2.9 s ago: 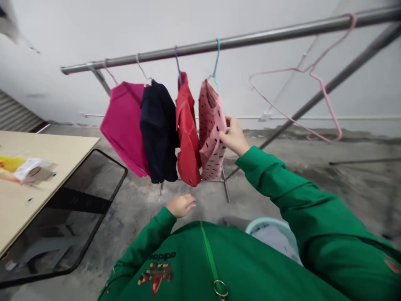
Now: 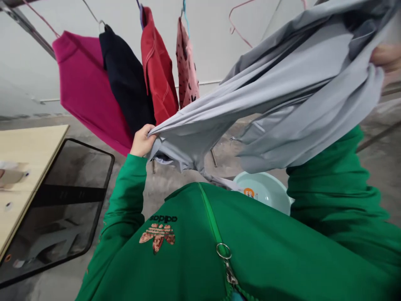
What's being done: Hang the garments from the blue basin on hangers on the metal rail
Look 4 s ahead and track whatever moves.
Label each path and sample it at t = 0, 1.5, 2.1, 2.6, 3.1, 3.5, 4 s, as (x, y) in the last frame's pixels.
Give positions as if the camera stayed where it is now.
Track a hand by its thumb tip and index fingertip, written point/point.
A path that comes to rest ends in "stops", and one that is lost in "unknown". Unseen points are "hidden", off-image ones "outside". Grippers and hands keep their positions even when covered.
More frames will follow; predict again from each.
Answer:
light grey garment: (269, 105) (263, 69) (240, 109) (216, 142) (235, 123) (201, 124) (181, 127)
left hand: (156, 134)/(157, 133) (138, 147)/(141, 150) (149, 156)/(144, 143) (195, 116)/(190, 111) (188, 122)/(186, 116) (167, 104)/(180, 108) (158, 105)/(174, 107)

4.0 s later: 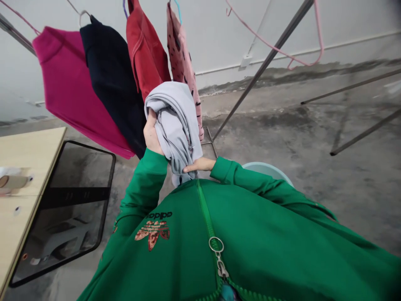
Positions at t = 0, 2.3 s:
light grey garment: (177, 125) (206, 116)
left hand: (150, 104)/(168, 104) (135, 105)/(128, 84)
right hand: (184, 173)/(175, 158) (323, 70)/(286, 80)

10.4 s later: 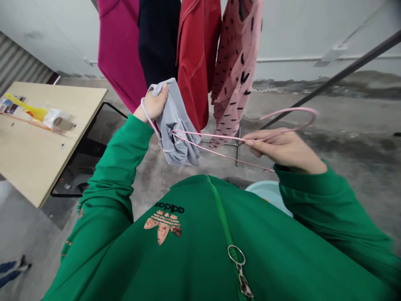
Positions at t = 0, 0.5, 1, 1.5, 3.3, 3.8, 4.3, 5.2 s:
light grey garment: (175, 130) (194, 142) (210, 126) (198, 106) (225, 124) (253, 134) (253, 143) (309, 140)
pink wire hanger: (241, 142) (226, 133) (258, 95) (320, 46) (215, 89) (233, 106) (269, 108) (388, 101)
left hand: (166, 84)/(170, 94) (216, 116)/(215, 120) (221, 93)/(225, 91) (231, 47)/(206, 59) (181, 96)/(180, 103) (191, 108)/(197, 102) (217, 95)/(222, 85) (209, 102)/(212, 97)
right hand: (244, 143)/(241, 145) (219, 130)/(221, 135) (301, 104)/(302, 103) (213, 157)/(218, 159) (302, 150)/(295, 149) unknown

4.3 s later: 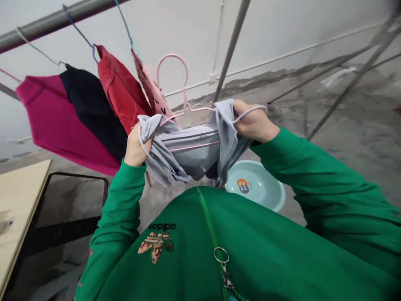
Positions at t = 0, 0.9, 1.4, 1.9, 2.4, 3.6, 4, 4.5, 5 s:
light grey garment: (194, 149) (216, 134) (206, 137) (205, 147) (207, 149) (188, 167) (192, 156) (186, 141) (187, 137)
pink wire hanger: (188, 125) (229, 105) (229, 101) (220, 124) (214, 129) (188, 155) (182, 141) (169, 127) (172, 122)
left hand: (154, 130)/(154, 123) (152, 136)/(154, 131) (132, 128)/(139, 131) (164, 136)/(160, 139) (168, 134)/(171, 127) (185, 154)/(181, 165) (168, 142)/(165, 149) (150, 129)/(151, 132) (151, 127)/(153, 130)
right hand: (231, 121)/(228, 121) (270, 96)/(248, 98) (260, 100)/(249, 101) (255, 117)/(240, 118) (251, 121)/(243, 125) (222, 140)/(214, 131) (218, 128)/(212, 130) (245, 98)/(245, 111) (229, 83)/(234, 94)

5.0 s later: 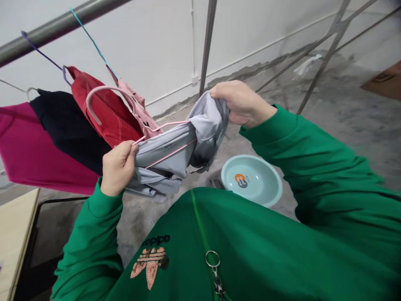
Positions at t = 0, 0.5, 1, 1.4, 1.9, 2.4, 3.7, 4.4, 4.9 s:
light grey garment: (175, 150) (169, 154) (171, 154) (168, 153) (174, 151) (180, 153) (184, 151) (207, 159) (213, 152)
pink wire hanger: (157, 138) (152, 136) (154, 135) (157, 131) (158, 135) (157, 135) (181, 134) (195, 139) (206, 116)
left hand: (135, 147)/(138, 149) (128, 142)/(132, 144) (132, 140)/(136, 142) (138, 134)/(141, 139) (142, 139)/(143, 144) (136, 138)/(139, 142) (159, 132)/(161, 130) (162, 142)/(164, 142) (244, 132)/(240, 136)
right hand: (208, 91)/(214, 100) (211, 113)/(206, 101) (207, 98)/(215, 104) (196, 120)/(209, 121) (212, 121)/(206, 121) (227, 108)/(217, 113) (196, 100)/(188, 94) (182, 56)/(212, 93) (196, 41)/(209, 68)

